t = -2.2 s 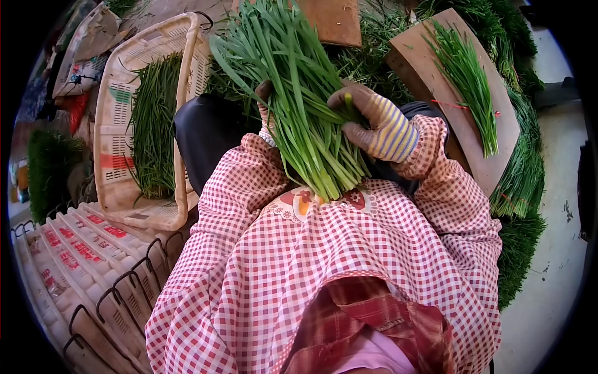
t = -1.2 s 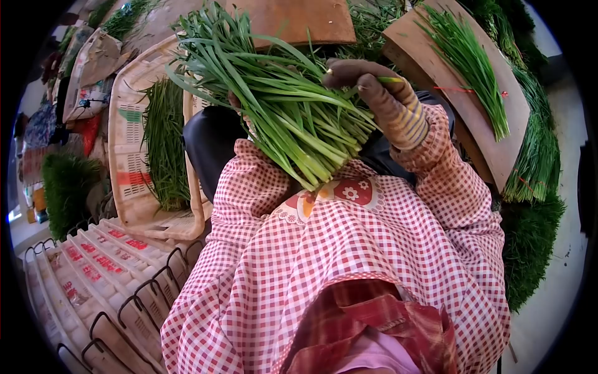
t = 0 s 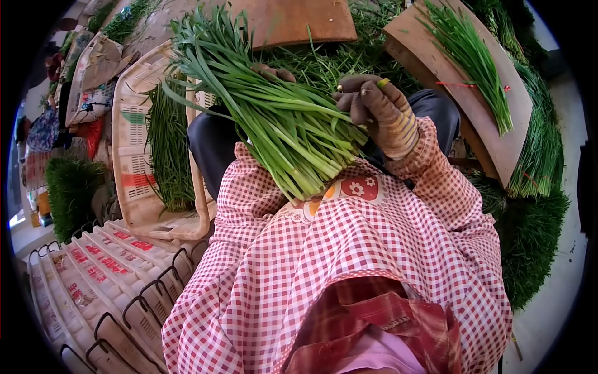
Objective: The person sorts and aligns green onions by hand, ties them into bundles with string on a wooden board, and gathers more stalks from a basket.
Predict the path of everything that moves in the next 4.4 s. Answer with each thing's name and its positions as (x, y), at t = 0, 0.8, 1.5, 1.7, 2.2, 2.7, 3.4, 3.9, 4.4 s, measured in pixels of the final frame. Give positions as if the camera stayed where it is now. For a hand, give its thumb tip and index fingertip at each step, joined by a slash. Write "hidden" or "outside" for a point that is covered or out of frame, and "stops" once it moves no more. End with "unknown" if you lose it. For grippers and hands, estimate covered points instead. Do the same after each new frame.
large bunch of green onions: (271, 110) (262, 89) (268, 83) (268, 85) (219, 84) (212, 83) (182, 53) (191, 33) (210, 48)
left hand: (243, 76)/(268, 52) (225, 85)/(243, 57) (234, 78)/(253, 56) (230, 83)/(249, 54) (157, 80)/(172, 49) (151, 85)/(169, 49) (124, 85)/(143, 45) (111, 87)/(129, 37) (144, 80)/(164, 43)
right hand: (371, 89)/(343, 83) (326, 133)/(336, 106) (333, 106)/(328, 86) (331, 111)/(320, 95) (375, 138)/(378, 123) (316, 139)/(282, 119) (390, 161)/(388, 153) (308, 120)/(291, 71) (325, 103)/(314, 97)

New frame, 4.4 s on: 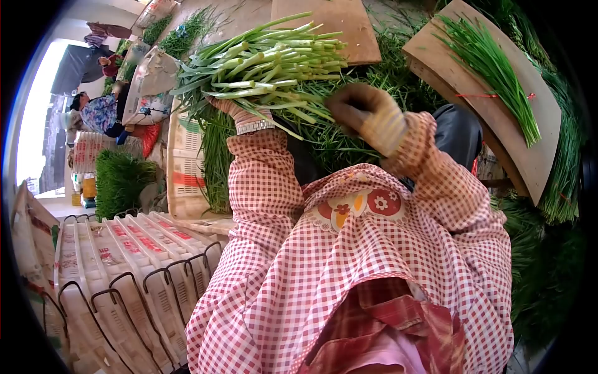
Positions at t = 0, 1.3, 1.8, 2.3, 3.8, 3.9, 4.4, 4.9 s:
large bunch of green onions: (254, 70) (518, 48) (496, 62) (494, 51) (492, 59) (491, 61) (506, 72) (507, 72)
left hand: (201, 91)/(216, 64) (528, 51)/(534, 54) (508, 76)/(509, 78) (474, 37)/(474, 40) (506, 126)/(525, 105) (505, 127)/(519, 109) (503, 113)/(531, 99) (498, 111)/(526, 84)
right hand: (334, 110)/(328, 107) (542, 132)/(560, 89) (522, 140)/(539, 104) (518, 116)/(533, 93) (528, 107)/(536, 92) (530, 105)/(535, 94) (528, 101)/(529, 90) (550, 104)/(553, 92)

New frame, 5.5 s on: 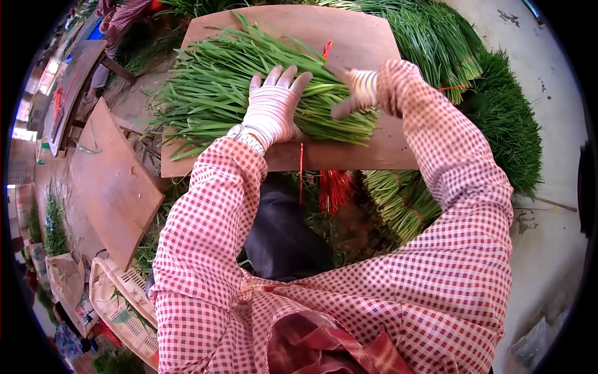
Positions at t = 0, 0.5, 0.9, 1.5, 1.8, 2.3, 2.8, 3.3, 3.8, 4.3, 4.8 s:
right hand: (332, 118)/(326, 67) (385, 94)/(386, 64) (377, 88)/(379, 77) (369, 100)/(373, 97) (399, 213)/(385, 197) (330, 116)/(341, 101) (337, 107)/(342, 100) (393, 138)/(392, 136) (350, 178)/(354, 159) (326, 111)/(327, 110) (378, 262)/(368, 247)

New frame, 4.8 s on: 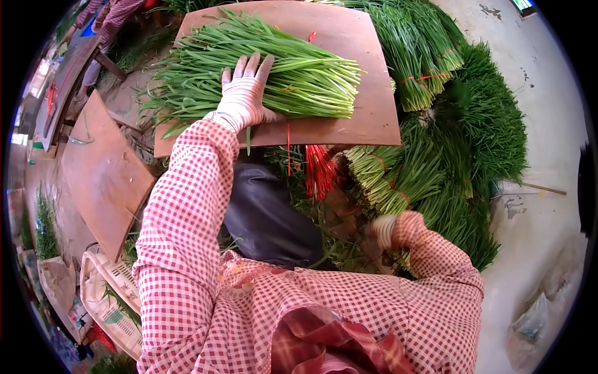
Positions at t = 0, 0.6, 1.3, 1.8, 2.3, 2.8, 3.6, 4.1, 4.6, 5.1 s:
large bunch of green onions: (254, 75) (256, 77) (251, 76) (254, 77) (258, 79) (255, 79) (216, 58) stops
left hand: (274, 117)/(270, 54) (290, 95)/(283, 84) (139, 130)/(135, 125) (280, 99)/(270, 85) (283, 97)/(281, 93) (225, 103)/(223, 102) (203, 277)/(196, 272) (163, 354)/(155, 352) (131, 308)/(125, 310) (134, 276)/(121, 284)
right hand: (368, 237)/(358, 224) (312, 122)/(311, 66) (322, 79)/(325, 46) (326, 93)/(324, 69) (311, 102)/(305, 82) (308, 101)/(305, 81) (306, 118)/(297, 69) (137, 281)/(127, 275) (120, 301)/(117, 296) (117, 300)/(114, 299)

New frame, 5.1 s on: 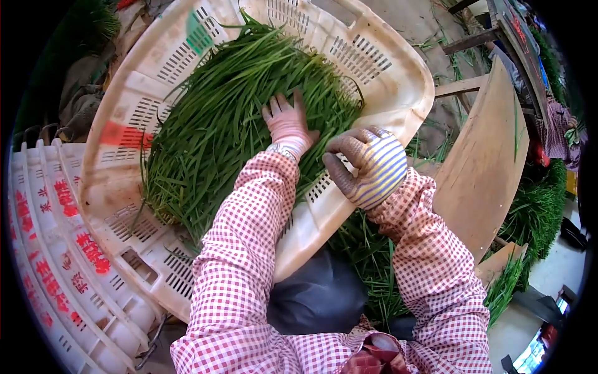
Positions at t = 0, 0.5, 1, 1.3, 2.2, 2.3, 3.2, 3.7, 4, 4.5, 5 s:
leafy handful of green onions: hidden hidden hidden hidden hidden hidden (278, 121) (294, 123) (295, 125) (300, 131) (296, 133)
left hand: (312, 131)/(289, 88) (315, 130)/(303, 96) (296, 120)/(294, 80) (298, 121)/(288, 86) (294, 122)/(283, 88) (293, 121)/(279, 91) (258, 94)/(267, 88) (289, 134)/(269, 88) (278, 109)/(249, 56) (296, 107)/(287, 74) (299, 95)/(305, 74)
right hand: (334, 161)/(336, 150) (335, 159)/(336, 149) (336, 159)/(338, 149) (337, 159)/(338, 147) (333, 158)/(336, 147) (333, 159)/(336, 148) (267, 62)/(311, 48) (310, 66)/(324, 67) (311, 76)/(321, 76) (311, 80)/(328, 62) (299, 66)/(313, 56)

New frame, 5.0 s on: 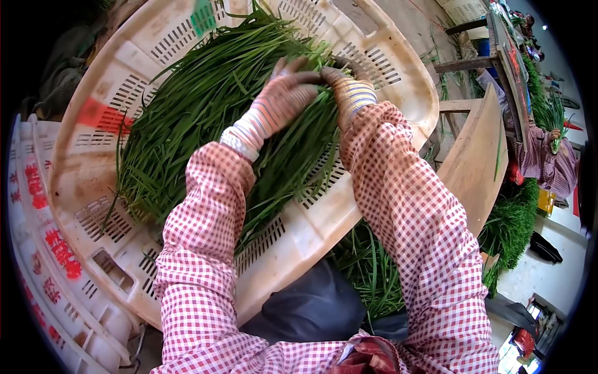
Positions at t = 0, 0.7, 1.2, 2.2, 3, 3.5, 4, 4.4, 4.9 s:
leafy handful of green onions: (301, 136) (292, 131) (297, 142) (277, 215) (532, 226) (458, 360) (465, 361) (478, 335) (498, 324)
left hand: (310, 96)/(318, 76) (286, 68)/(296, 52) (313, 82)/(321, 66) (318, 170)/(329, 160) (421, 245)/(432, 232) (435, 359)/(441, 361) outside/(424, 370) (423, 362)/(424, 341) (438, 314)/(465, 299)
right hand: (318, 67)/(329, 59) (319, 73)/(330, 52) (305, 75)/(316, 71) (287, 174)/(284, 158) (564, 244)/(562, 242) outside (429, 373)/(437, 354) (448, 365)/(468, 335) (513, 354)/(526, 328)

